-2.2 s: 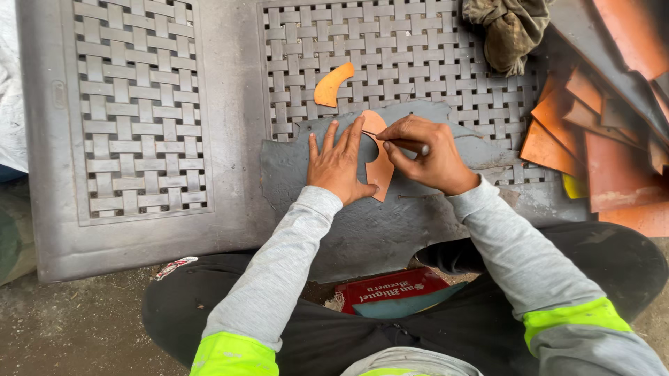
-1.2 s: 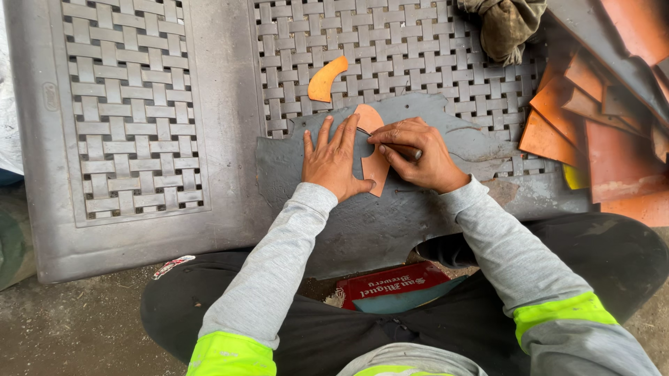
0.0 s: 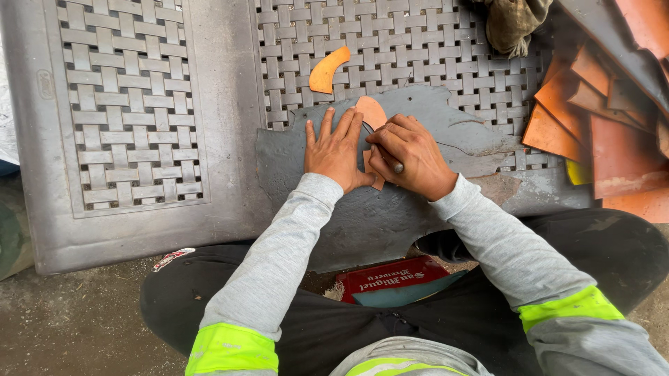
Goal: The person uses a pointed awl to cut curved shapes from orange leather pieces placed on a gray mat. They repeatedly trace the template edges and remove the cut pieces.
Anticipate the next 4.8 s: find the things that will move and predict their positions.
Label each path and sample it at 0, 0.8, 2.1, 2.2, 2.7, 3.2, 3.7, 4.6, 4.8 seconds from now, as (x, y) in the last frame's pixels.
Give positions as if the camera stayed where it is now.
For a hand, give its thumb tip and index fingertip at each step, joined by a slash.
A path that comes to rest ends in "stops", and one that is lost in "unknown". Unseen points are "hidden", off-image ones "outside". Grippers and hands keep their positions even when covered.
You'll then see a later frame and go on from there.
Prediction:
orange notched leather template: (373, 117) (373, 117) (391, 138) (389, 137) (385, 139) (384, 122) (375, 135) (382, 154) (382, 154)
wooden-handled awl: (385, 153) (446, 125) (412, 146) (412, 146) (413, 142) (399, 128) (396, 127) (343, 161) (341, 161)
left hand: (378, 192)/(360, 114) (374, 183)/(378, 117) (374, 183)/(373, 116) (375, 182)/(373, 116) (375, 184)/(381, 123) (384, 182)/(380, 150) (397, 187)/(385, 167) (417, 181)/(407, 183) (419, 179)/(407, 183)
right hand: (376, 151)/(374, 142) (434, 130)/(430, 130) (393, 163)/(400, 146) (393, 163)/(400, 146) (401, 156)/(397, 138) (384, 146)/(389, 124) (382, 124)/(379, 102) (342, 183)/(358, 167) (341, 183)/(356, 169)

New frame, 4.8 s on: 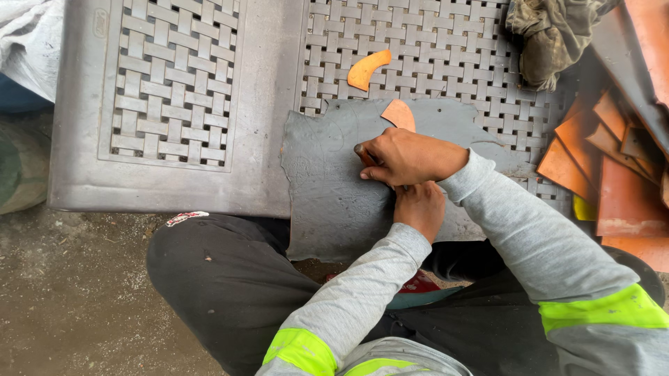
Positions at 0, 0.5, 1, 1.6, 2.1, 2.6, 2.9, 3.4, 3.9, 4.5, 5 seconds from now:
orange notched leather template: (400, 117) (400, 117) (400, 117) (400, 117) (400, 117) (400, 117) (400, 117) (400, 117) (403, 159) (323, 163) (301, 154)
wooden-handled awl: (368, 158) (363, 159) (377, 132) (543, 153) (527, 197) (432, 252) (424, 248) (490, 278) (518, 223) (441, 207) (453, 189)
left hand: (434, 191)/(421, 193) (431, 196)/(420, 196) (429, 193)/(415, 181) (423, 189)/(414, 180) (398, 166)/(397, 162) (393, 190)/(400, 188) (391, 191)/(398, 188) (393, 191)/(399, 187) (393, 205)/(390, 178) (301, 173)/(303, 170) (306, 155)/(293, 144)
right hand: (364, 179)/(380, 169) (359, 179)/(376, 170) (367, 143)/(382, 136) (515, 149)/(513, 156) (518, 192)/(516, 192) (424, 258)/(424, 242) (417, 251)/(417, 237) (472, 266)/(471, 256) (508, 204)/(511, 208) (419, 207)/(436, 177) (442, 177)/(444, 165)

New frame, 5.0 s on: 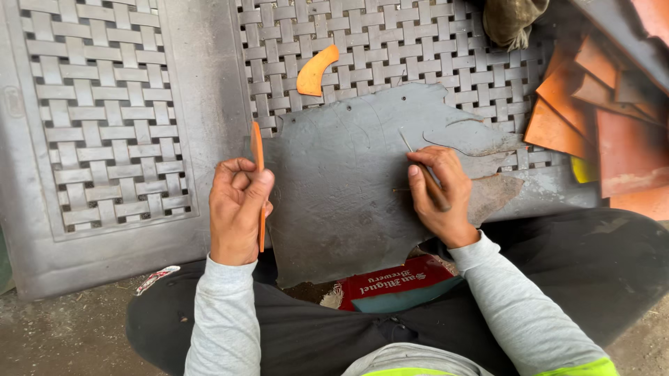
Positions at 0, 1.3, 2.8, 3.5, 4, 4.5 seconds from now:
orange notched leather template: (259, 178) (376, 224) (401, 143) (404, 150) stops
wooden-handled awl: (426, 175) (454, 193) (448, 167) (423, 179) stops
left hand: (266, 176)/(253, 167) (356, 246)/(371, 217) (301, 180)/(298, 164) (352, 156)/(359, 128) (373, 111)/(388, 92) (378, 114)/(388, 94)
right hand: (413, 165)/(412, 153) (438, 185)/(436, 174) (436, 154)/(436, 142) (393, 197)/(408, 167) stops

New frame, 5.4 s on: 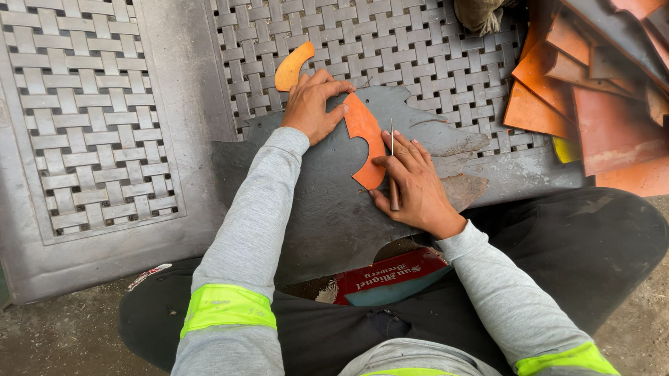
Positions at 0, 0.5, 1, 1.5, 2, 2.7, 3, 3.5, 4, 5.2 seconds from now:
orange notched leather template: (372, 140) (371, 141) (372, 141) (371, 140) (371, 139) (372, 137) (372, 138) (374, 142) (376, 158) (376, 158)
wooden-handled awl: (393, 169) (392, 171) (392, 171) (392, 171) (393, 169) (392, 167) (392, 168) (392, 170) (398, 108) (408, 115)
left hand: (346, 109)/(354, 91) (347, 108)/(354, 90) (343, 106)/(354, 90) (343, 106)/(354, 88) (340, 104)/(352, 88) (341, 104)/(352, 87) (341, 105)/(354, 87) (363, 169)/(363, 124) (363, 186)/(363, 131) (366, 190)/(365, 128)
right hand: (374, 194)/(376, 164) (372, 195)/(376, 165) (372, 195)/(376, 166) (372, 195)/(376, 166) (379, 193)/(376, 164) (370, 192)/(377, 165) (371, 191)/(379, 168) (374, 192)/(380, 166) (391, 99)/(385, 98) (398, 108)/(389, 116)

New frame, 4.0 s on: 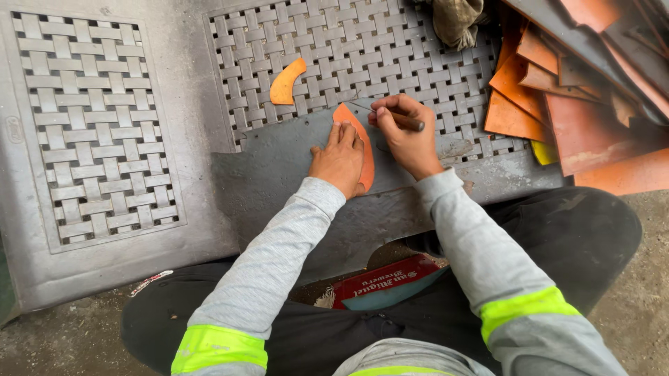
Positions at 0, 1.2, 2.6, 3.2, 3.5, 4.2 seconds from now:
wooden-handled awl: (391, 116) (401, 123) (382, 239) (381, 231) (378, 232) (414, 92)
left hand: (359, 192)/(358, 138) (362, 196)/(360, 136) (366, 153)/(367, 133) (364, 155)/(365, 136) (365, 154)/(368, 136) (377, 155)/(369, 130)
right hand: (384, 107)/(378, 106) (390, 116)/(383, 124) (369, 232)/(366, 223) (366, 223)/(364, 214) (367, 226)/(367, 220) (395, 92)/(400, 98)

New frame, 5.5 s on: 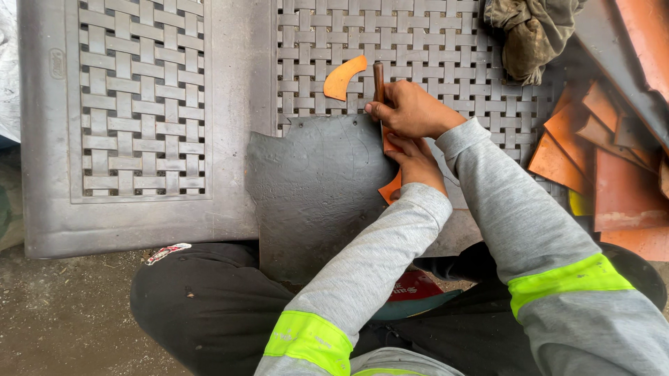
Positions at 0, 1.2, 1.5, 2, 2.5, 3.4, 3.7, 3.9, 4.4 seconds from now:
wooden-handled awl: (379, 99) (404, 90) (384, 104) (394, 75) (552, 76) (429, 165) (425, 157) (417, 149) (419, 149)
left hand: (388, 195)/(408, 139) (394, 193)/(406, 142) (393, 196)/(413, 144) (416, 181)/(408, 148) (413, 162)/(411, 143) (393, 206)/(393, 134) stops
right hand: (368, 109)/(382, 116) (388, 99)/(395, 108) (370, 115)/(387, 123) (381, 87)/(391, 90) (549, 70)/(531, 89) (414, 166)/(410, 170) (409, 160)/(406, 166) (404, 154)/(401, 161) (403, 154)/(400, 161)

